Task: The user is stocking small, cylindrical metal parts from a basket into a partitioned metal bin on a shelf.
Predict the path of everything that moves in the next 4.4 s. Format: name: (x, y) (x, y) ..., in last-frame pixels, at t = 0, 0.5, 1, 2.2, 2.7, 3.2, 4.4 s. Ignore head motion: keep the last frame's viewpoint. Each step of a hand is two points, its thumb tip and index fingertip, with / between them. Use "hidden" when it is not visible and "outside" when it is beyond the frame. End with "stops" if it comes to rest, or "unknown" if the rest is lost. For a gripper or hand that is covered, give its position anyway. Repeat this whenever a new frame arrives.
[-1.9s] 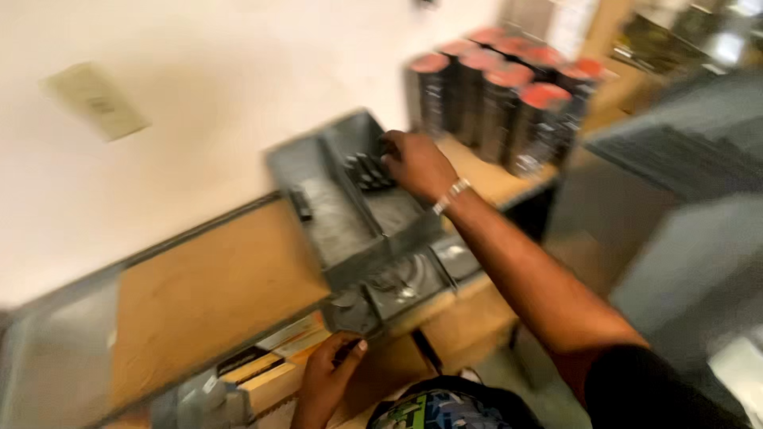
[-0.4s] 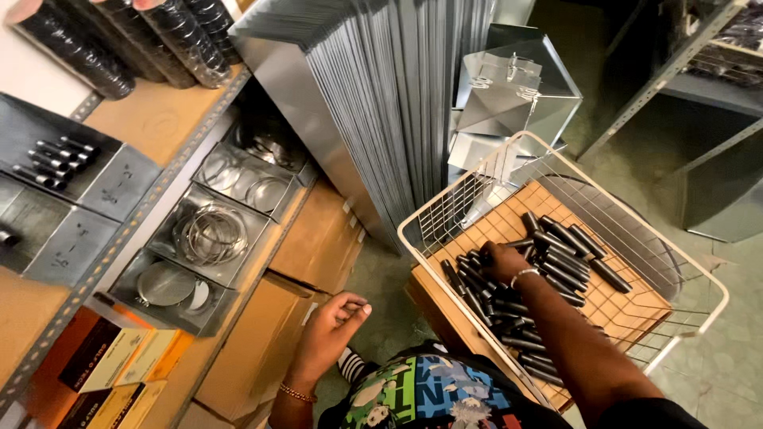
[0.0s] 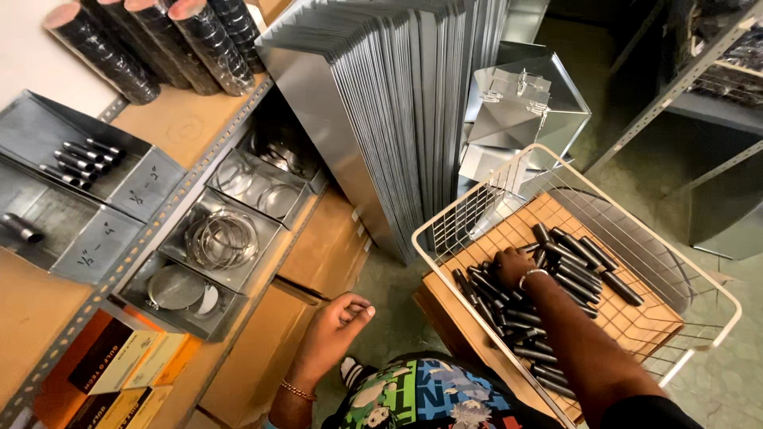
black metal pipe nipple: hidden (452, 222) (141, 201) (19, 205) stops
left hand: (371, 311)/(371, 312) (318, 308)/(319, 308) (202, 328)/(206, 326) (180, 320)/(185, 319) (313, 289)/(316, 288) (385, 288)/(383, 287) (199, 323)/(202, 323)
right hand: (489, 268)/(495, 263) (453, 231)/(458, 227) (123, 208)/(132, 191) outside (476, 250)/(481, 248) (500, 276)/(501, 265) (118, 146)/(152, 149)

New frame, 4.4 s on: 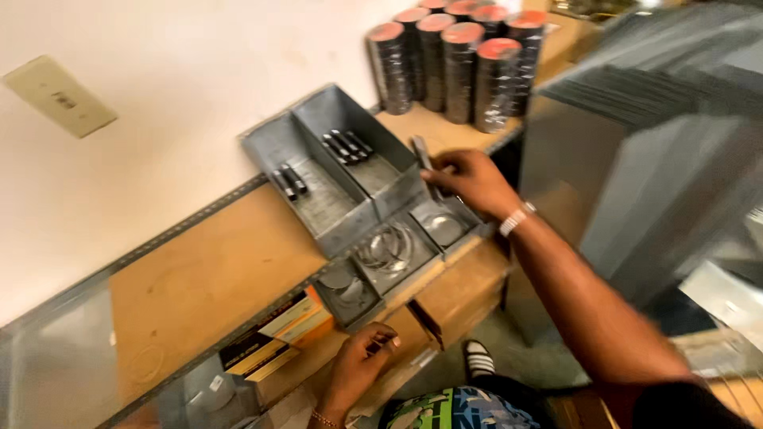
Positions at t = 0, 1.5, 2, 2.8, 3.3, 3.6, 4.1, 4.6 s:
black metal pipe nipple: hidden hidden (671, 393) (605, 252) (370, 123) hidden hidden hidden
left hand: (397, 341)/(397, 341) (481, 351)/(480, 350) (582, 398)/(576, 395) (455, 351)/(454, 349) (389, 321)/(390, 322) (371, 305)/(372, 305) (379, 293)/(380, 296) (463, 305)/(463, 302)
right hand: (420, 174)/(439, 183) (607, 287)/(628, 286) (661, 403)/(680, 403) (599, 250)/(605, 244) (366, 139)/(375, 124) (344, 128)/(342, 131) (366, 116)/(357, 100) (618, 280)/(618, 267)

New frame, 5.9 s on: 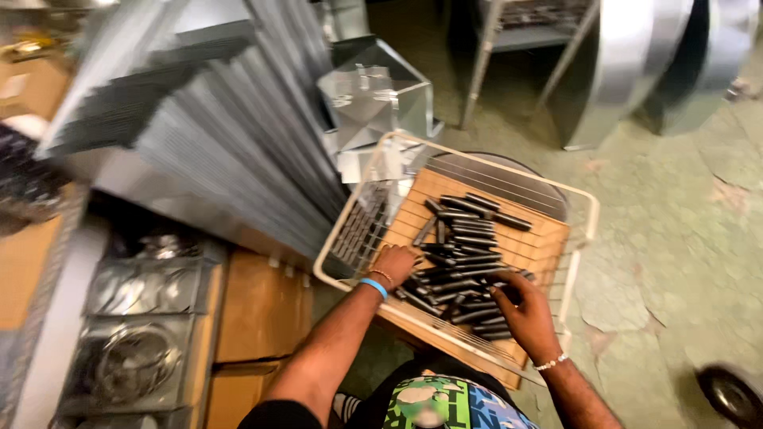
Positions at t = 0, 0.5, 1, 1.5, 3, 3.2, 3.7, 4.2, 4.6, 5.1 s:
black metal pipe nipple: hidden (177, 325) outside hidden hidden hidden hidden hidden hidden hidden
black metal pipe nipple: hidden hidden hidden hidden hidden hidden (360, 230) outside hidden hidden
left hand: (409, 262)/(409, 263) (182, 319)/(177, 317) outside outside (412, 291)/(417, 287) (414, 290)/(416, 291) (365, 242)/(350, 244) outside outside outside
right hand: (493, 291)/(488, 278) (329, 288)/(323, 280) (207, 296)/(204, 290) (168, 263)/(162, 261) (520, 317)/(524, 300) (526, 318)/(527, 303) (432, 281)/(433, 265) (265, 287)/(259, 271) (176, 264)/(170, 255) (130, 237)/(127, 238)

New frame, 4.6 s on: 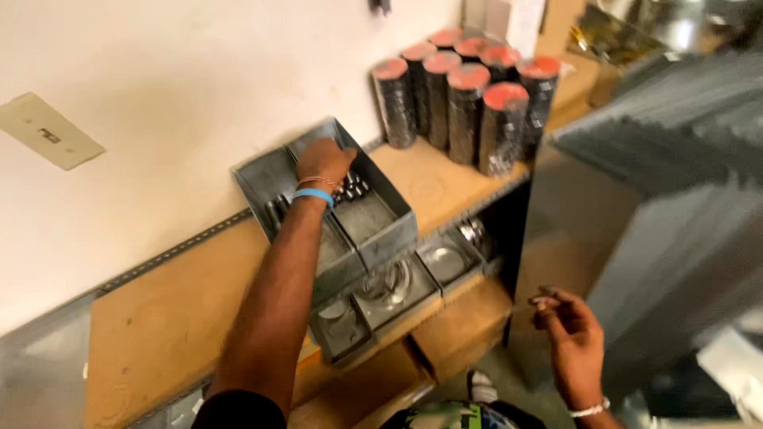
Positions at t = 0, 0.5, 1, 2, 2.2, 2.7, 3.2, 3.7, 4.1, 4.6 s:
black metal pipe nipple: hidden hidden hidden hidden outside outside (484, 258) hidden hidden hidden
left hand: (355, 151)/(337, 158) (327, 166)/(318, 167) (447, 198)/(424, 202) outside outside outside (481, 276)/(468, 263) (354, 165)/(347, 170) (338, 165)/(336, 174) (404, 167)/(393, 176)
right hand: (542, 305)/(543, 292) (527, 247)/(520, 243) (561, 301)/(561, 290) outside outside outside (588, 414)/(596, 396) (510, 281)/(511, 270) (498, 231)/(494, 223) (522, 251)/(522, 240)

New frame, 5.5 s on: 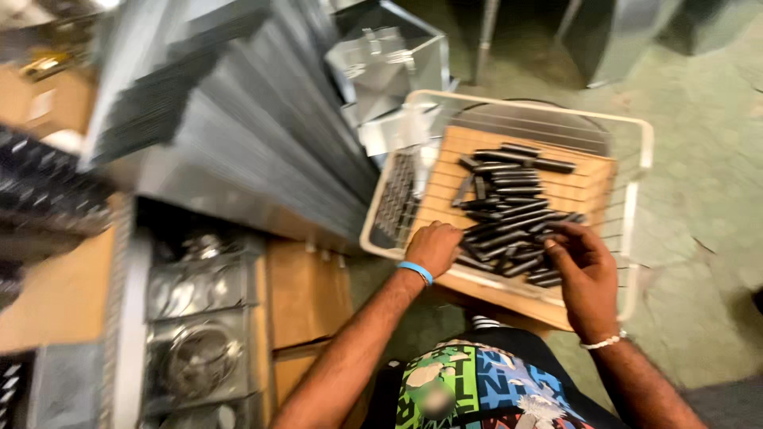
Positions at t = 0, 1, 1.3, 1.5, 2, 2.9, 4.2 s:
black metal pipe nipple: hidden (448, 224) (306, 246) (185, 299) outside hidden hidden
left hand: (458, 249)/(455, 242) (436, 230)/(434, 224) (310, 253)/(308, 258) (190, 301)/(190, 315) outside (67, 310)/(84, 316) (459, 279)/(460, 267)
right hand: (548, 243)/(554, 224) (542, 239)/(543, 224) (398, 254)/(393, 240) (329, 280)/(322, 266) (219, 261)/(214, 257) (231, 251)/(228, 246) (611, 248)/(613, 232)

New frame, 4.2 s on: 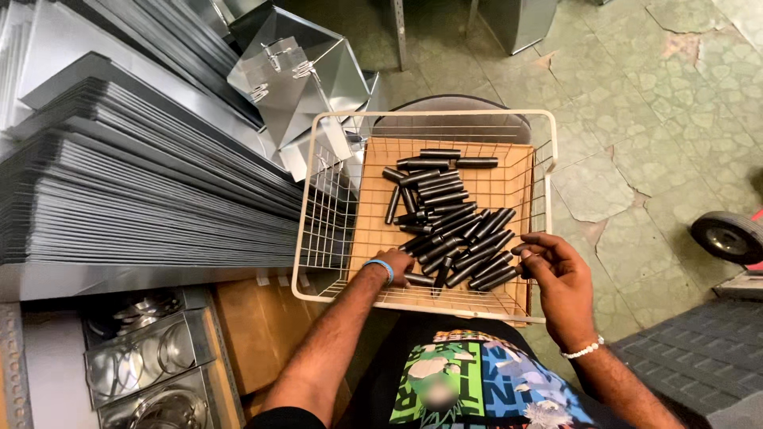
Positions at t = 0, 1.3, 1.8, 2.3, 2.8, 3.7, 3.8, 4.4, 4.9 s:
black metal pipe nipple: (417, 279) outside outside outside outside stops
black metal pipe nipple: hidden hidden hidden hidden hidden hidden hidden (162, 368) outside
left hand: (409, 286)/(409, 272) outside outside outside (247, 340)/(230, 341) (410, 241)/(401, 233) (407, 244)/(400, 234) (170, 371)/(164, 379) outside
right hand: (525, 253)/(525, 236) (159, 394)/(152, 392) (72, 392)/(72, 397) (112, 366)/(105, 359) (312, 323)/(307, 302) (564, 256)/(560, 239) (547, 252)/(541, 237) (289, 322)/(282, 309) (160, 346)/(154, 340)

